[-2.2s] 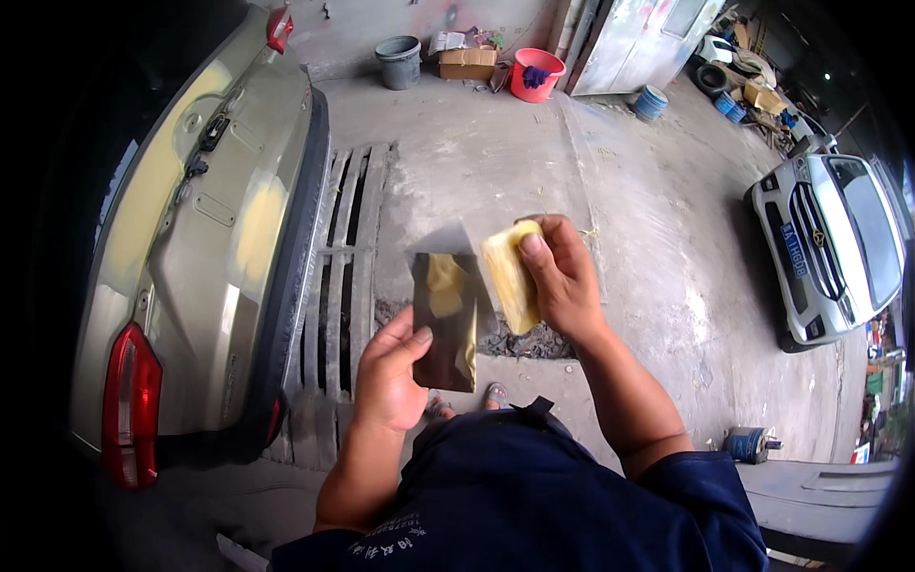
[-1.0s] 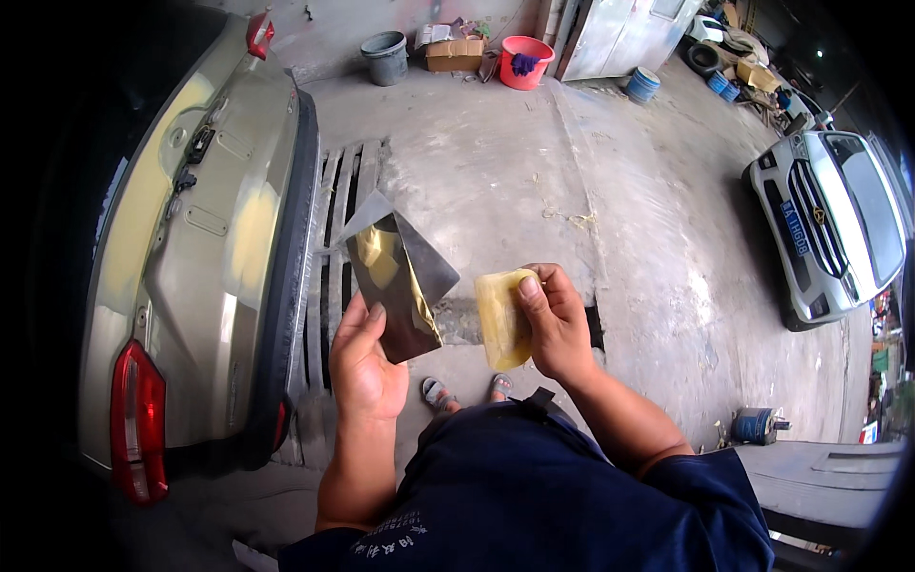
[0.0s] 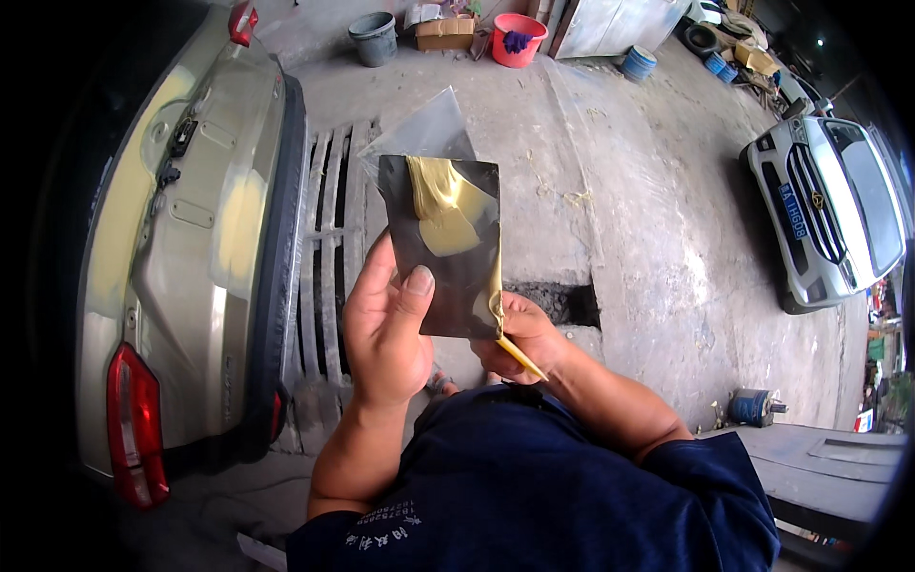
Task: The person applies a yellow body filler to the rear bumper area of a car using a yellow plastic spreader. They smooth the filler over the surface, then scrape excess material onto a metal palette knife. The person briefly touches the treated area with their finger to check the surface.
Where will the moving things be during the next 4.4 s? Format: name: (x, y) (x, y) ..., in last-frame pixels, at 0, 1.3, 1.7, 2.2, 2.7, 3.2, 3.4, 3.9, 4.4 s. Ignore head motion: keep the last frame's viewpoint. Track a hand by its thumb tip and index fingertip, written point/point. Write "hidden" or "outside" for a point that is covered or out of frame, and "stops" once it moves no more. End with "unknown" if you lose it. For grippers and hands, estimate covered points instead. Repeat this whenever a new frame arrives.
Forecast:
yellow plastic spreader: (520, 356) (500, 283) (508, 297) (535, 263) (554, 251) (505, 216) (490, 210) (470, 152) (477, 89)
metal palette knife with yellow filler: (446, 246) (367, 252) (400, 263) (454, 285) (464, 265) (395, 240) (365, 229) (357, 165) (385, 94)
plain dark metal scraper: (429, 134) (400, 226) (434, 234) (483, 237) (492, 228) (415, 204) (382, 198) (367, 143) (391, 81)
left hand: (425, 272)/(417, 215) (354, 274)/(357, 236) (385, 284)/(395, 248) (438, 299)/(454, 266) (450, 280)/(458, 248) (381, 252)/(389, 228) (353, 239)/(362, 219) (350, 171)/(353, 161) (383, 94)/(379, 96)
right hand: (490, 308)/(477, 318) (519, 274)/(521, 255) (517, 260)/(506, 258) (540, 243)/(547, 229) (562, 238)/(572, 227) (507, 191)/(503, 186) (484, 193)/(485, 187) (463, 128)/(464, 140) (470, 81)/(467, 84)

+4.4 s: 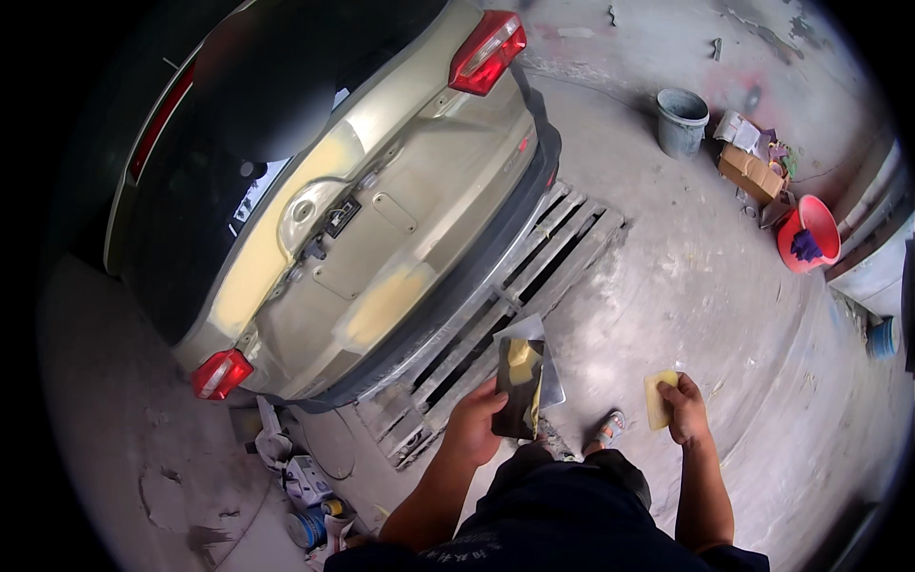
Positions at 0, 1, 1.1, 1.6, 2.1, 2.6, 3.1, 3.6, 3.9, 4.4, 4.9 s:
yellow plastic spreader: (661, 399) (570, 291) (535, 274) (500, 270) (502, 264) (527, 239) (439, 214) (415, 211) (405, 211) (390, 217) (387, 217)
metal palette knife with yellow filler: (519, 388) (497, 374) (493, 401) (446, 329) (455, 300) (457, 301) (440, 415) (424, 477) stops
plain dark metal scraper: (546, 366) (515, 368) (508, 390) (456, 305) (451, 265) (450, 264) (460, 408) (442, 474) stops
left hand: (507, 398)/(521, 372) (489, 378)/(499, 374) (485, 401)/(494, 401) (436, 336)/(437, 330) (446, 310)/(443, 296) (447, 310)/(446, 298) (431, 419)/(440, 416) (416, 479)/(422, 477) stops
right hand: (664, 383)/(660, 380) (583, 277)/(576, 280) (534, 257)/(527, 257) (491, 268)/(473, 259) (494, 273)/(462, 249) (505, 237)/(474, 234) (426, 192)/(409, 183) (404, 187)/(403, 164) (397, 193)/(402, 160) (386, 212)/(390, 179) (381, 203)/(400, 164)

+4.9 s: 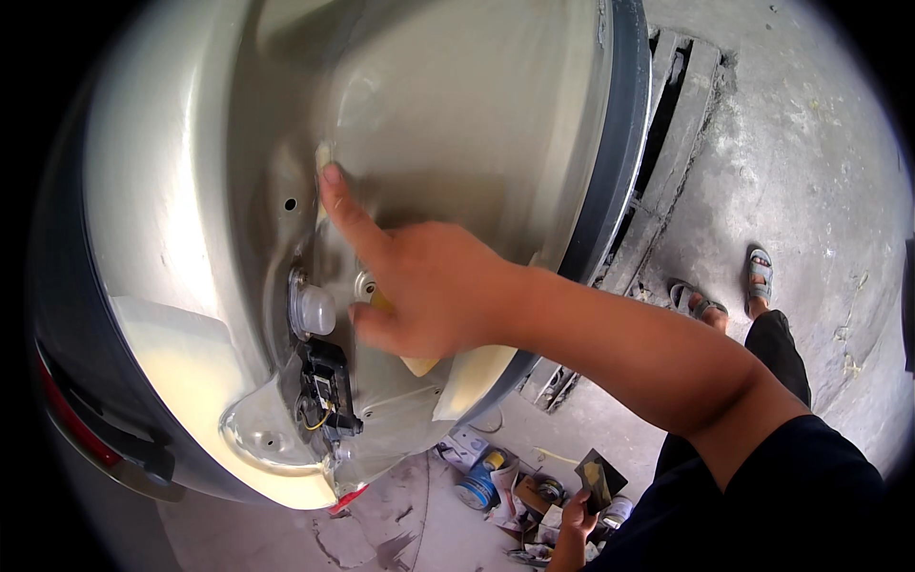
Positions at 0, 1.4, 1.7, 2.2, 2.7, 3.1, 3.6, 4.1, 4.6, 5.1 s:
yellow plastic spreader: (412, 353) (523, 115) (558, 154) (617, 231) (665, 310) (812, 403) hidden outside hidden hidden
metal palette knife with yellow filler: (593, 485) (626, 479) (631, 472) (629, 471) (622, 463) (644, 446) outside outside outside outside
plain dark metal scraper: (612, 475) (643, 471) (648, 467) (646, 467) (639, 454) (666, 417) (656, 561) outside outside outside
left hand: (586, 491)/(594, 482) (617, 486)/(622, 478) (624, 480)/(630, 473) (624, 481)/(631, 475) (612, 472)/(620, 463) (635, 469)/(638, 438) outside/(663, 571) outside outside outside
right hand: (373, 317)/(349, 178) (439, 250)/(364, 260) (450, 211)/(374, 225) (461, 177)/(357, 174) (613, 279)/(588, 158) (782, 370)/(769, 266) unknown

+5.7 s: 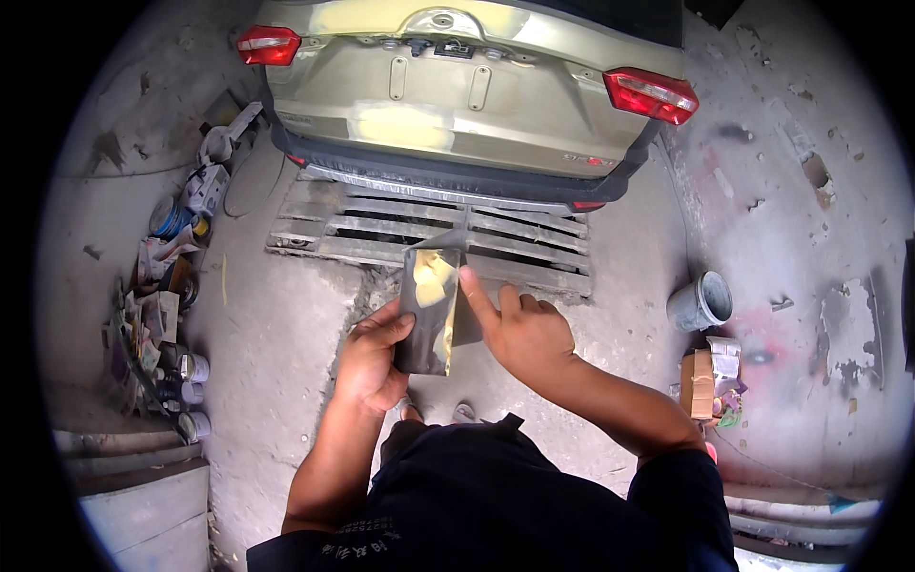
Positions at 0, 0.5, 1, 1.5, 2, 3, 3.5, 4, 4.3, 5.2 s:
yellow plastic spreader: hidden hidden (565, 353) (548, 340) (512, 363) (497, 375) (493, 348) (481, 361) (471, 326) (481, 320)
metal palette knife with yellow filler: (427, 309) (420, 319) (388, 312) (389, 307) (428, 286) (465, 286) (409, 269) (374, 303) (391, 315) (399, 315)
plain dark metal scraper: (460, 286) (456, 293) (424, 290) (425, 291) (437, 201) (493, 209) (432, 185) (402, 286) (419, 291) (416, 284)
left hand: (407, 318)/(422, 293) (402, 331)/(414, 305) (369, 324)/(379, 297) (369, 322)/(380, 293) (407, 299)/(414, 269) (436, 302)/(436, 262) (390, 290)/(386, 250) (356, 317)/(362, 291) (380, 328)/(386, 304) (387, 331)/(388, 305)
right hand: (508, 316)/(470, 270) (515, 323)/(471, 287) (551, 284)/(504, 257) (540, 268)/(491, 260) (479, 320)/(460, 302) (456, 321)/(439, 322) (479, 303)/(470, 312) (490, 334)/(477, 339) (488, 331)/(489, 310) (502, 330)/(510, 308)

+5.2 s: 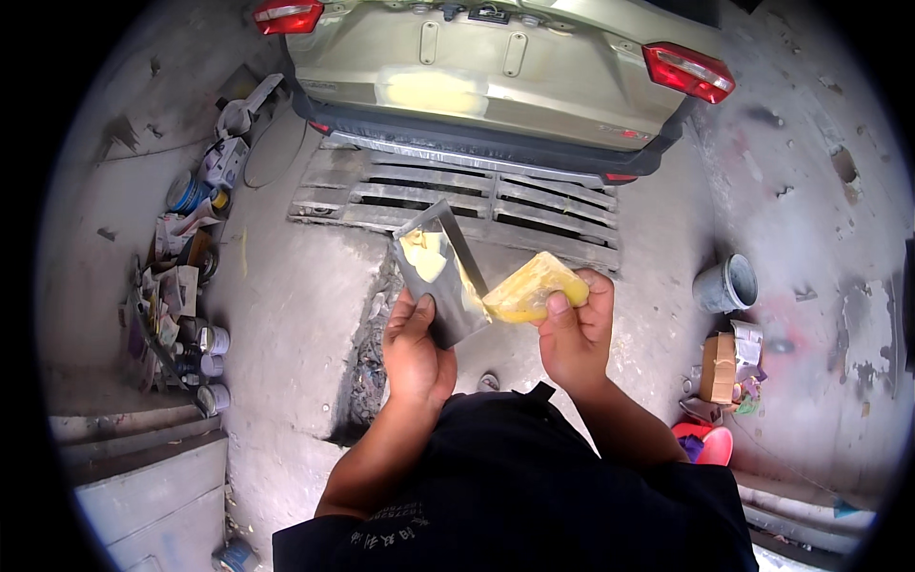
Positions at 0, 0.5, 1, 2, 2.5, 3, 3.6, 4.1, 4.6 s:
yellow plastic spreader: (533, 289) (531, 328) (542, 324) (537, 345) (561, 348) (376, 358) (142, 372) (185, 342) (171, 343)
metal palette knife with yellow filler: (442, 282) (407, 265) (479, 304) (467, 288) (422, 285) (274, 350) (180, 430) (177, 459) (173, 446)
plain dark metal scraper: (460, 249) (436, 236) (515, 268) (502, 268) (452, 255) (288, 320) (177, 406) (174, 441) (170, 433)
left hand: (428, 298)/(430, 270) (393, 283)/(397, 253) (460, 311)/(473, 284) (445, 298)/(461, 271) (402, 303)/(410, 271) (267, 372)/(266, 345) (178, 445)/(177, 429) (177, 466)/(177, 460) (170, 451)/(174, 451)
right hand: (556, 300)/(563, 277) (536, 306)/(532, 278) (550, 285)/(541, 276) (514, 346)/(521, 336) (547, 317)/(549, 298) (428, 312)/(411, 295) (212, 291)/(212, 328) (216, 316)/(218, 321) (195, 330)/(198, 332)

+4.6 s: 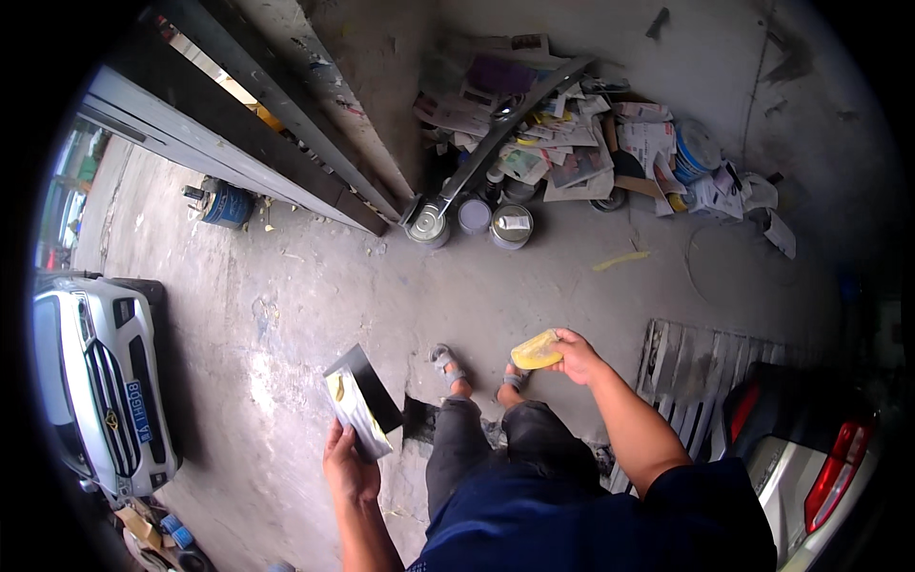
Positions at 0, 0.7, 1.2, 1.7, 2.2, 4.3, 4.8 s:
yellow plastic spreader: (538, 350) (415, 221) (415, 221) (415, 221) hidden hidden hidden
metal palette knife with yellow filler: (357, 415) (331, 379) (329, 333) (332, 349) (250, 371) (373, 332) (412, 359)
plain dark metal scraper: (376, 390) (345, 365) (343, 310) (344, 315) (258, 318) (498, 438) (485, 429)
left hand: (350, 427)/(348, 404) (328, 382)/(328, 374) (319, 345)/(322, 330) (317, 366)/(324, 335) (238, 393)/(243, 340) (384, 372)/(414, 336) (389, 356)/(435, 301)
right hand: (549, 344)/(544, 331) (452, 248)/(464, 250) (458, 335)/(468, 343) (436, 307)/(448, 314) (346, 296)/(358, 303) (551, 467)/(601, 368) (539, 480)/(493, 500)

